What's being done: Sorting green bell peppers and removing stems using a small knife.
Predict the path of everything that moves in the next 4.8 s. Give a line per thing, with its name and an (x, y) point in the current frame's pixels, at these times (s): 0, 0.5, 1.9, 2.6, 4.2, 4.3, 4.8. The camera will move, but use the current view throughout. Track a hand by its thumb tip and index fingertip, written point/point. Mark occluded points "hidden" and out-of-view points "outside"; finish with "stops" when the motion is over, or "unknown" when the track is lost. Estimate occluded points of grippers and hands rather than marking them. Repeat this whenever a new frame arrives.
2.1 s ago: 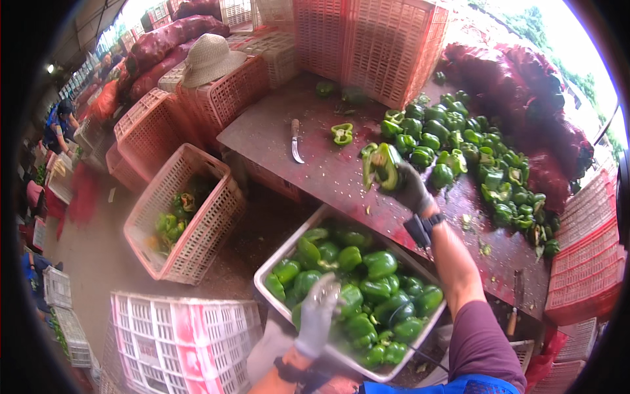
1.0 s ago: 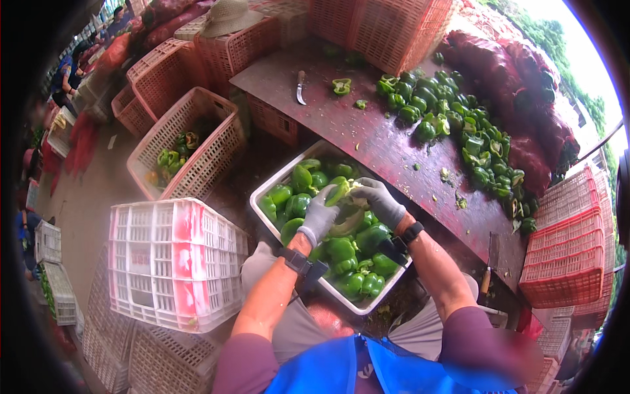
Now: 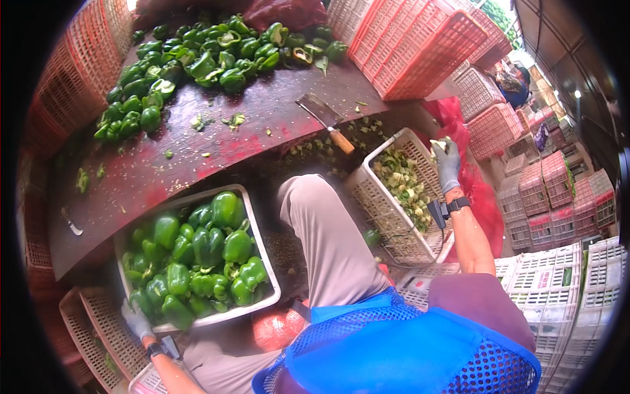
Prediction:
split green bell pepper: (127, 310) (144, 312) stops
green bell pepper: (372, 237) hidden (343, 231) (220, 327) (202, 296) (202, 290) (196, 292)
left hand: (129, 302)/(120, 299) (150, 303)/(142, 305) (190, 297)/(173, 288) (221, 298)/(200, 280) (205, 280)/(206, 276) (208, 274)/(206, 273) (204, 285)/(202, 280)
right hand: (430, 147)/(437, 144) (346, 184)/(349, 174) (343, 237)/(337, 232) (211, 292)/(193, 275) (198, 275)/(197, 264) (198, 266)/(198, 258) (191, 261)/(196, 273)

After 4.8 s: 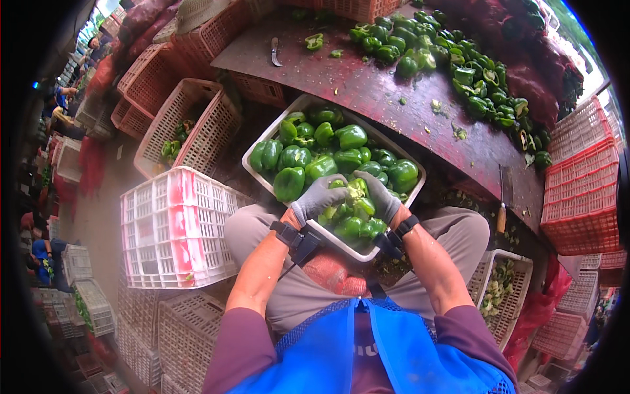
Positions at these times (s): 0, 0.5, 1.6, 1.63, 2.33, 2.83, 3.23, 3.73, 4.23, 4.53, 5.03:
green bell pepper: (350, 190) (344, 165) (309, 159) (307, 158) (320, 155) (316, 145) hidden hidden hidden hidden hidden
green bell pepper: hidden hidden hidden hidden hidden hidden (389, 52) (391, 45) (352, 78) (322, 129) (334, 144)
left hand: (348, 195)/(346, 190) (345, 172)/(337, 166) (308, 146)/(313, 146) (305, 144)/(311, 145) (320, 147)/(325, 143) (328, 146)/(322, 144) (341, 161)/(334, 138) (339, 169)/(330, 144) (338, 147)/(321, 127) (324, 139)/(325, 123) (311, 156)/(329, 142)
right hand: (355, 172)/(347, 182) (354, 158)/(349, 162) (331, 155)/(338, 147) (333, 145)/(341, 137) (323, 159)/(320, 143) (521, 243)/(527, 232) (482, 171)/(483, 159) (376, 51)/(378, 40) (354, 89)/(352, 74) (330, 147)/(327, 121) (339, 151)/(346, 133)

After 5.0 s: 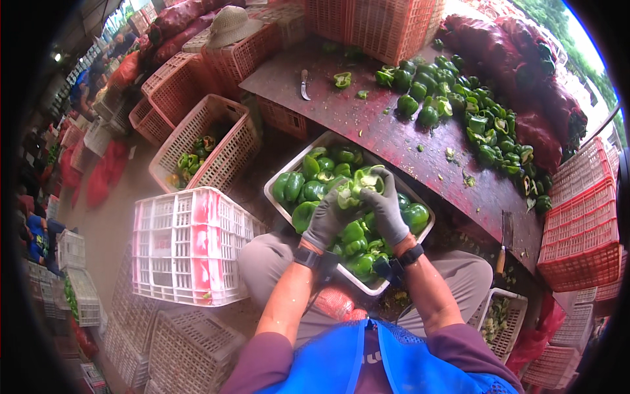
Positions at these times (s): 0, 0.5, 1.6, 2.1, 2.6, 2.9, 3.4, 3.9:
green bell pepper: (358, 187) (347, 196) (352, 203) (361, 203) (366, 204) (362, 210) (367, 218) (370, 222)
left hand: (335, 196)/(352, 183) (352, 201)/(338, 179) (357, 201)/(350, 192) (354, 197)/(345, 192) (373, 208)/(353, 189) (359, 216)/(354, 197) (366, 228)/(375, 214) (365, 231)/(372, 220)
right hand: (362, 194)/(368, 176) (363, 213)/(364, 192) (356, 221)/(361, 224) (369, 204)/(374, 208) (374, 200)/(370, 205) (376, 203)/(369, 205) (373, 221)/(371, 214) (377, 214)/(373, 212)

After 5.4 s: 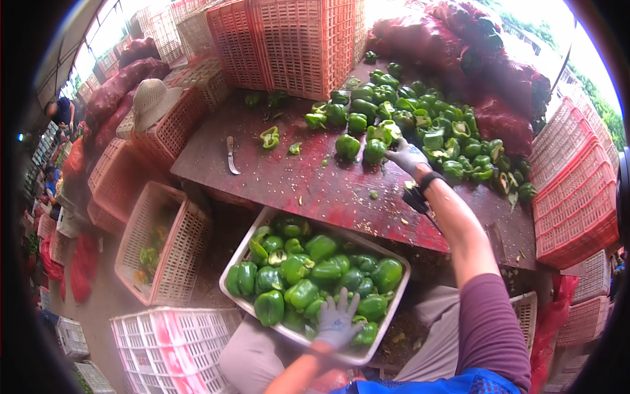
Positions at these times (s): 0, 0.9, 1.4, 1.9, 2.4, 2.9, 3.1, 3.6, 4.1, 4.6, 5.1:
green bell pepper: (374, 152) (332, 289) (321, 293) (320, 292) (296, 308) (324, 323) (324, 328) (331, 320) hidden hidden hidden
left hand: (362, 325)/(356, 297) (325, 290)/(311, 272) (324, 297)/(314, 284) (303, 297)/(311, 285) (268, 300)/(300, 286) (311, 320)/(323, 306) (313, 322)/(326, 309) (325, 309)/(332, 308) (315, 284)/(302, 261) (323, 292)/(308, 267) (318, 301)/(302, 275)
right hand: (385, 154)/(395, 143) (328, 313)/(324, 275) (327, 287)/(324, 282) (326, 286)/(319, 280) (328, 287)/(327, 270) (334, 328)/(311, 309) (335, 334)/(313, 320) (337, 308)/(340, 300) (503, 267)/(506, 263) (439, 181)/(437, 170) (371, 138)/(371, 136)

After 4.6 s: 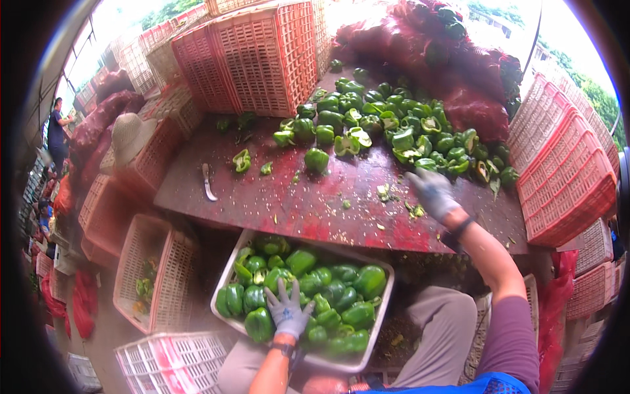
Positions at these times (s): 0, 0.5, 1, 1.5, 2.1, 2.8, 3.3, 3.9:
green bell pepper half: (345, 146) (357, 138) (319, 243) (311, 301) (284, 288) hidden hidden hidden
split green bell pepper: (403, 140) (403, 140) (403, 140) (403, 140) (403, 140) (406, 142) (386, 162) (330, 297)
left hand: (311, 306)/(293, 283) (308, 315)/(289, 292) (305, 288)/(282, 269) (307, 309)/(306, 286) (291, 295)/(274, 274) (312, 303)/(298, 281) (312, 299)/(299, 279) (332, 304)/(321, 287)
right hand: (412, 182)/(408, 171) (340, 148)/(340, 145) (320, 255)/(315, 241) (318, 314)/(319, 299) (466, 262)/(464, 255) (416, 149)/(412, 130) (399, 172)/(393, 164) (328, 297)/(329, 280)

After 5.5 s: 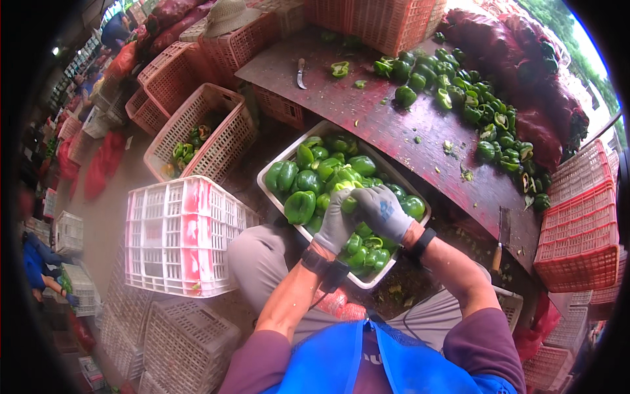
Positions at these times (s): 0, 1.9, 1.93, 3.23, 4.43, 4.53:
green bell pepper half: hidden (482, 136) (482, 136) (396, 159) (339, 170) (322, 146)
pepper core with stem: hidden hidden hidden (411, 154) (409, 165) (446, 174)
left hand: (342, 191)/(357, 192) (293, 170)/(282, 146) (290, 169)/(279, 145) (389, 156)/(398, 148) (334, 170)/(334, 157) (318, 147)/(316, 131)
right hand: (356, 214)/(354, 198) (513, 272)/(521, 266) (513, 253)/(520, 247) (427, 160)/(422, 160) (410, 176)/(406, 179) (447, 192)/(447, 192)

